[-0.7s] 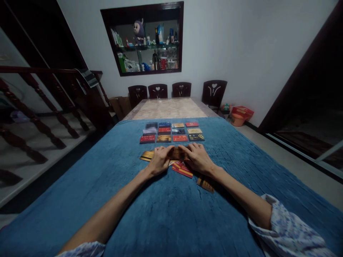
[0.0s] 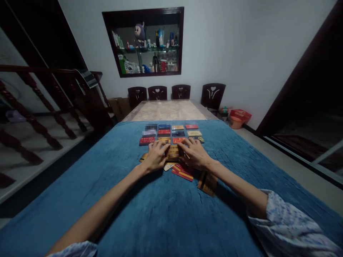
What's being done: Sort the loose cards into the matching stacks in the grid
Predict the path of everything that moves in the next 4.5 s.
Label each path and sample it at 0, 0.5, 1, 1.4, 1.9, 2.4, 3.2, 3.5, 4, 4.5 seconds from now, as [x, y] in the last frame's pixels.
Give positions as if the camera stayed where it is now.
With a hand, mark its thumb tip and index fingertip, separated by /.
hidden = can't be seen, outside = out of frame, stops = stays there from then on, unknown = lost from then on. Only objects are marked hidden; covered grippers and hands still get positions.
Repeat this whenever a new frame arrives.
gold card: [173, 152] [167, 144] [164, 140] stops
left hand: [166, 158]/[171, 145] [159, 149]/[165, 141] [156, 144]/[161, 141] [156, 144]/[159, 143] [156, 145]/[159, 144] [156, 145]/[161, 143] [170, 158]/[176, 153] [177, 167]/[183, 163] [183, 179]/[186, 173] [185, 177]/[187, 174]
right hand: [180, 156]/[176, 144] [172, 149]/[172, 142] [169, 144]/[170, 142] [169, 145]/[170, 142] [171, 145]/[170, 143] [170, 146]/[169, 140] [186, 151]/[184, 150] [189, 160]/[188, 161] [190, 176]/[188, 174] [191, 184]/[189, 177]

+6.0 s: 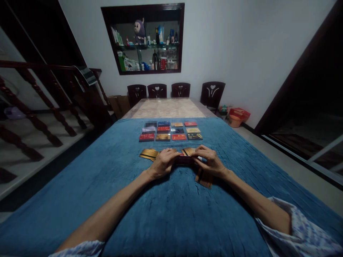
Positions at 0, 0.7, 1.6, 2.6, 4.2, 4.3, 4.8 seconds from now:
red card: [183, 159] [183, 159] [175, 152] [150, 137] [146, 136] stops
left hand: [175, 159]/[182, 156] [171, 161]/[181, 155] [167, 158]/[171, 146] [143, 143]/[149, 135] [140, 142]/[144, 140] stops
right hand: [194, 157]/[190, 158] [190, 163]/[184, 154] [179, 157]/[178, 146] [156, 144]/[157, 135] [154, 145]/[152, 138] stops

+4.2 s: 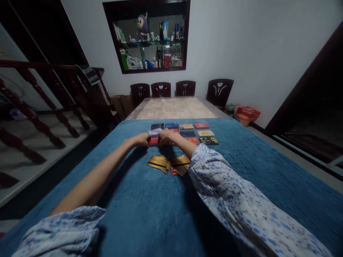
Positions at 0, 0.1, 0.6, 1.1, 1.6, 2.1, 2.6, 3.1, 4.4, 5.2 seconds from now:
black card with white back: hidden hidden hidden hidden [217, 168] [217, 168] [217, 168] [220, 168] [225, 158] [225, 156]
gold card: [209, 165] [209, 165] [209, 165] [209, 165] [209, 165] [209, 165] [219, 167] [218, 168] hidden [205, 170]
left hand: [147, 146]/[150, 143] [147, 146]/[151, 143] [147, 146]/[150, 144] [145, 146]/[150, 143] [153, 145]/[158, 141] [187, 160]/[192, 153] [206, 166]/[211, 168] [213, 166]/[214, 165] [219, 163]/[214, 161] [211, 153]/[212, 156]
right hand: [161, 149]/[159, 141] [161, 149]/[158, 140] [160, 150]/[157, 139] [165, 142]/[165, 136] [189, 139]/[187, 140] [211, 151]/[205, 151] [220, 160]/[206, 156] [217, 158]/[212, 155] [231, 157]/[223, 155] [227, 155]/[222, 155]

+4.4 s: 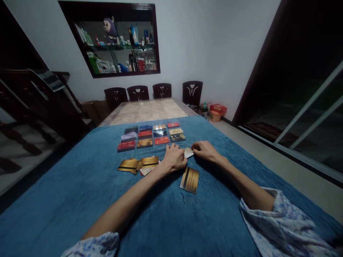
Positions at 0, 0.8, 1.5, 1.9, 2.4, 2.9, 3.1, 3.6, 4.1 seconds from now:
black card with white back: [188, 153] [185, 151] [182, 146] [180, 146] [183, 145] [181, 141] [180, 138] stops
left hand: [185, 158]/[182, 157] [177, 150]/[180, 152] [173, 148]/[180, 142] [171, 150]/[178, 143] [174, 151]/[178, 142] [174, 149]/[176, 138] [173, 145]/[174, 137] [172, 141]/[173, 136] [171, 142]/[173, 139]
right hand: [195, 151]/[191, 150] [191, 150]/[188, 150] [191, 147]/[186, 143] [190, 151]/[184, 141] [189, 149]/[185, 139] [186, 146]/[183, 136] [185, 143]/[182, 133] [183, 140]/[181, 133] [183, 142]/[181, 136]

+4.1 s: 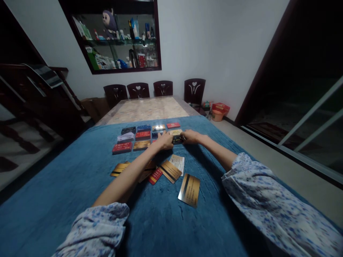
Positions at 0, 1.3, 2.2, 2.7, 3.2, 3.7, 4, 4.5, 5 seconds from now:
gold card: [171, 171] [171, 171] [171, 171] [172, 173] [172, 171] [172, 170] [173, 166] [174, 159] [174, 158]
left hand: [170, 145]/[172, 141] [172, 146]/[174, 142] [168, 167]/[172, 163] [164, 174]/[170, 169] [167, 173]/[167, 168] [167, 171]/[168, 170] [165, 168]/[170, 168] [163, 162]/[170, 163] [161, 161]/[168, 156]
right hand: [183, 144]/[181, 138] [185, 143]/[182, 136] [179, 162]/[179, 160] [174, 177]/[177, 172] [175, 182]/[177, 172] [178, 175]/[178, 173] [180, 166]/[179, 167] [181, 159]/[178, 159] [182, 160]/[177, 155]

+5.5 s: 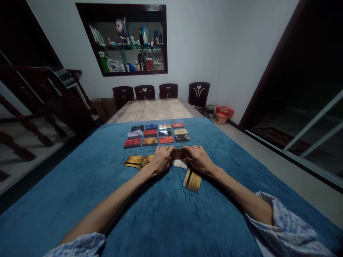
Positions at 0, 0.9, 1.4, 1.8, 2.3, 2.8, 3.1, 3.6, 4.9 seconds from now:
gold card: [178, 153] [178, 152] [172, 151] [163, 146] [154, 141] stops
left hand: [169, 158]/[174, 152] [170, 158]/[173, 148] [164, 156]/[168, 146] [155, 152]/[159, 142] [145, 146]/[151, 138] [143, 145]/[148, 139] [143, 146]/[148, 142] [144, 145]/[148, 143] [150, 143]/[153, 139]
right hand: [187, 158]/[181, 150] [186, 157]/[181, 146] [179, 155]/[177, 145] [170, 151]/[168, 141] [160, 145]/[159, 139] [156, 145]/[157, 141] [156, 145]/[156, 141] [157, 145]/[157, 142] [164, 141]/[160, 139]

